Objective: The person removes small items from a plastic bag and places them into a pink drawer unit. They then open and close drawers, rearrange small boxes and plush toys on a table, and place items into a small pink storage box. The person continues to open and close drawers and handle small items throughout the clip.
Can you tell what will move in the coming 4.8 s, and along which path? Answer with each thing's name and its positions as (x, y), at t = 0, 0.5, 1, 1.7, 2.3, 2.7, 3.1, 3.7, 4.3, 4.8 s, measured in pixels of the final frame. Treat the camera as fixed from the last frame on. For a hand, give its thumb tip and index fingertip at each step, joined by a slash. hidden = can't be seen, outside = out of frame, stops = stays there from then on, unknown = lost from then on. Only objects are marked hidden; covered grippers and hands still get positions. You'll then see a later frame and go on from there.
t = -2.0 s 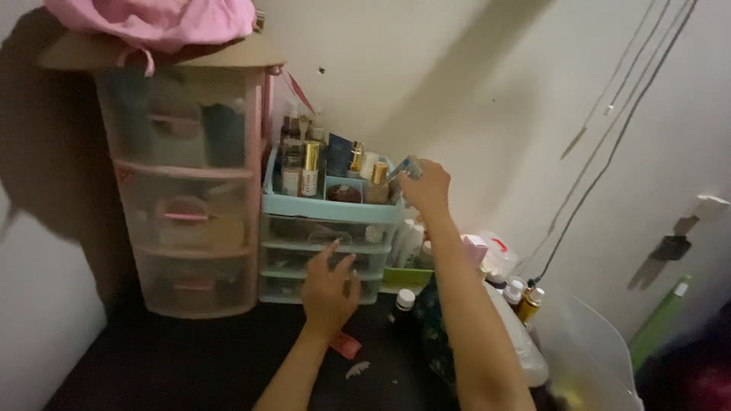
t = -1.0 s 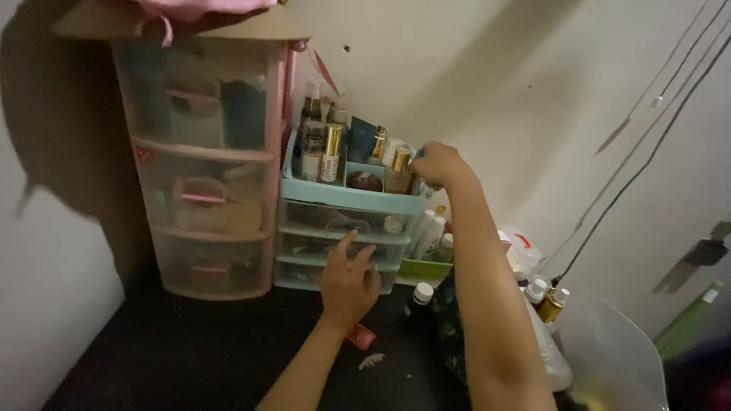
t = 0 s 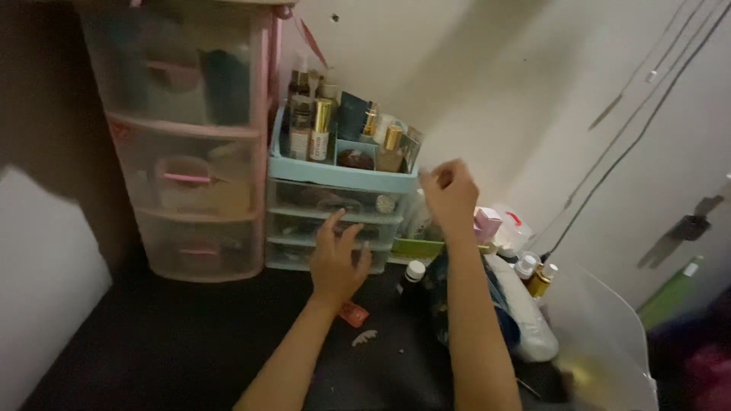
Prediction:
dark bottle with white cap: (410, 280) (403, 272) (403, 245) (396, 245) (395, 245) (401, 242) (417, 209) (395, 239) (391, 240) (392, 247)
left hand: (363, 243)/(360, 227) (350, 246)/(347, 241) (369, 258)/(365, 249) (369, 254)/(364, 247) stops
right hand: (423, 175)/(437, 177) (395, 277)/(401, 260) (398, 243)/(404, 232) (390, 258)/(402, 239) (387, 255)/(404, 232) (394, 242)/(407, 233) (417, 205)/(432, 202) (402, 224)/(407, 226) (384, 243)/(396, 226) (387, 253)/(401, 238)

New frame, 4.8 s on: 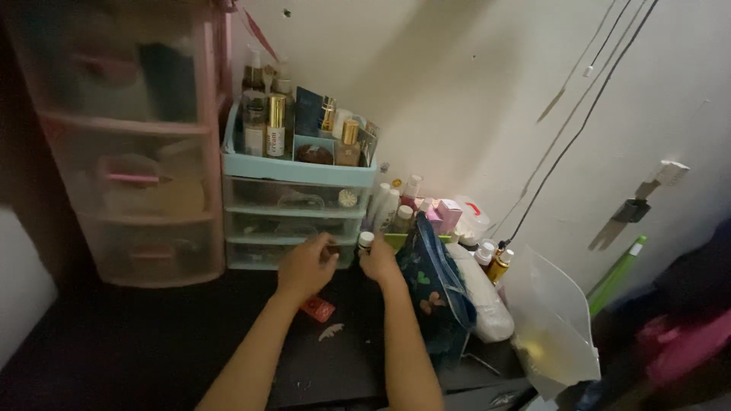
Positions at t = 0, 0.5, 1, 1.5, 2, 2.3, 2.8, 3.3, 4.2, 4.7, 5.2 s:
small red packet: (318, 308) (318, 308) (319, 309) (377, 235) (364, 229) (365, 228) (370, 231) (410, 267) stops
translucent plastic zip bag: (554, 322) (554, 322) (554, 322) (554, 322) (554, 322) (554, 322) (554, 322) (554, 322) (527, 305) (555, 324) (548, 326)
thin metal hair clip: (482, 363) (482, 363) (482, 363) (482, 363) (482, 363) (482, 363) (482, 363) (482, 363) (482, 363) (482, 363) (467, 340)
left hand: (334, 256)/(331, 245) (335, 259)/(333, 246) (331, 253)/(327, 238) (333, 253)/(329, 243) (340, 258)/(335, 241) (343, 257)/(339, 243) (345, 259)/(340, 243) (353, 264)/(348, 248) (432, 344)/(427, 339) (460, 355)/(456, 348) (469, 374)/(462, 332)
right hand: (360, 251)/(374, 235) (367, 250)/(380, 234) (316, 309)/(324, 300) (386, 233)/(382, 223) (374, 227)/(378, 224) (377, 225)/(377, 223) (379, 228)/(384, 222) (392, 265)/(388, 257) (530, 326)/(590, 344) (595, 349)/(589, 336) (628, 375)/(622, 353)

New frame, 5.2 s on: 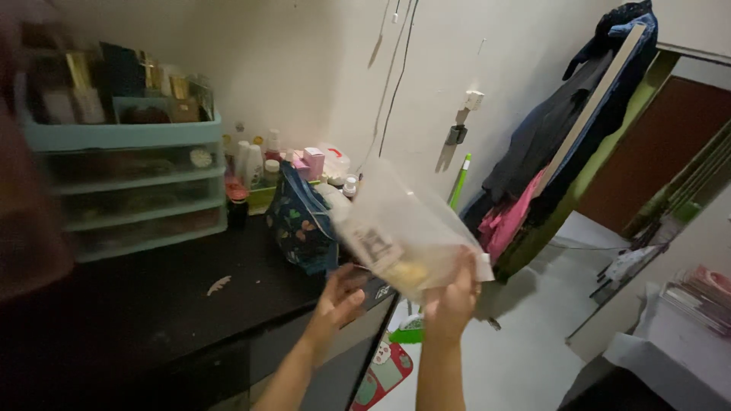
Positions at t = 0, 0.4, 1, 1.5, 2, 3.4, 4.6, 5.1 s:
translucent plastic zip bag: (405, 234) (282, 260) (264, 274) (310, 293) (342, 308) (387, 302) (396, 282) (393, 282)
thin metal hair clip: (354, 267) (350, 263) (345, 258) (384, 250) hidden hidden hidden hidden
left hand: (360, 297)/(353, 267) (254, 276)/(273, 265) (216, 277)/(243, 259) (264, 284)/(286, 269) (303, 298)/(321, 306) (369, 308)/(364, 291) (354, 265)/(368, 270) (356, 263)/(374, 270)
right hand: (466, 256)/(463, 243) (363, 268)/(351, 237) (357, 261)/(356, 262) (392, 257)/(388, 258) (373, 291)/(371, 292) (396, 271)/(396, 274) (410, 256)/(411, 261) (408, 255)/(408, 260)

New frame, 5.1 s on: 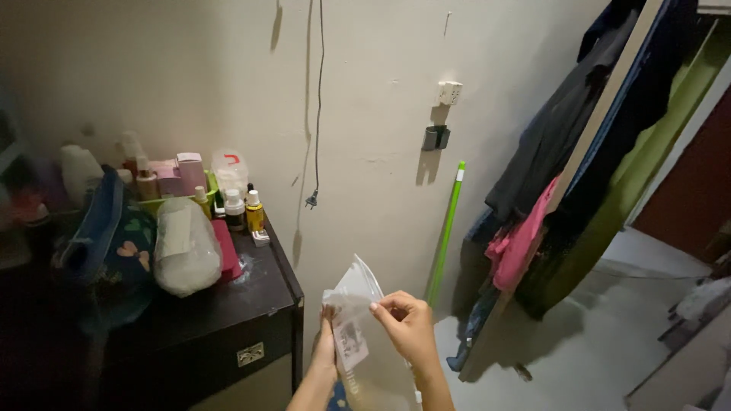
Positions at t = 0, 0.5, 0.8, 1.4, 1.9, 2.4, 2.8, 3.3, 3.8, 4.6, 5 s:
translucent plastic zip bag: (365, 337) (369, 329) (370, 321) (398, 335) (399, 328) (409, 346) (497, 403) outside outside outside outside
left hand: (325, 309)/(351, 314) (332, 311)/(350, 313) (331, 295)/(330, 281) (363, 291)/(345, 266) (358, 276)/(360, 278) (376, 293)/(377, 284) (452, 351)/(452, 331) outside outside outside outside
right hand: (374, 309)/(374, 315) (376, 302)/(377, 309) (378, 304)/(379, 308) (389, 319)/(391, 322) (412, 342)/(412, 311) (447, 346)/(446, 352) outside outside outside outside outside

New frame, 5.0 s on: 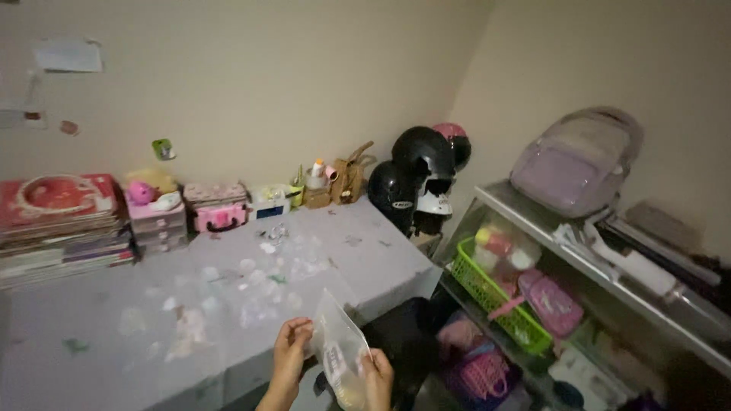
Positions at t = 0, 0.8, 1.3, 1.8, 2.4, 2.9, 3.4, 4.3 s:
translucent plastic zip bag: (340, 352) (347, 296) (338, 280) (335, 275) (350, 267) (360, 253) stops
left hand: (306, 334)/(310, 322) (316, 268)/(317, 262) (305, 260)/(304, 257) (304, 256)/(304, 255) (304, 253)/(305, 254) (297, 253)/(296, 253) (222, 265)/(221, 264) (172, 277)/(171, 276)
right hand: (364, 355)/(358, 356) (365, 300)/(361, 302) (356, 281)/(355, 281) (339, 282)/(343, 281) (357, 284)/(380, 267) (337, 271)/(345, 253) (268, 278)/(272, 261) (226, 292)/(228, 282)

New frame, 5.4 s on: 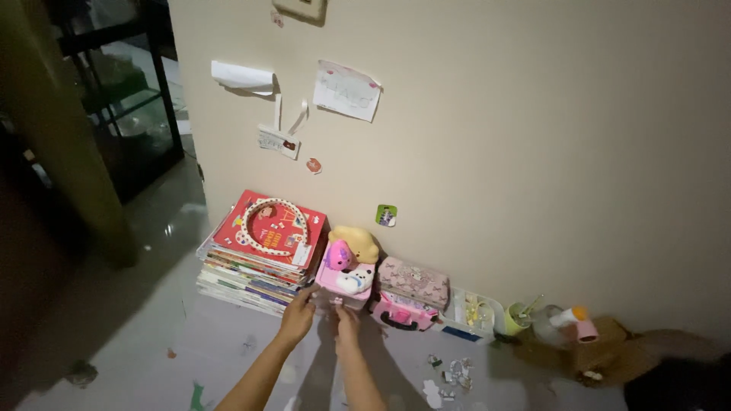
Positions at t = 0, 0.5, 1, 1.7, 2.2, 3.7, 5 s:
small clear pink drawer: (339, 299) (336, 301) (331, 309) (334, 306) (331, 310) (322, 324) (331, 337)
small cartoon-patterned box: hidden hidden hidden (326, 304) (326, 304) (319, 318) (350, 305)
left hand: (310, 307)/(319, 286) (317, 302)/(318, 285) (312, 307)/(314, 293) (313, 319)/(312, 312) (309, 320)/(309, 318) (300, 327)/(305, 316) (337, 305)/(345, 298)
right hand: (340, 304)/(336, 305) (338, 304)/(338, 307) (340, 325)/(369, 308) (361, 324)/(358, 321) (354, 329)/(355, 328) (317, 324)/(331, 306) (352, 334)/(357, 326)

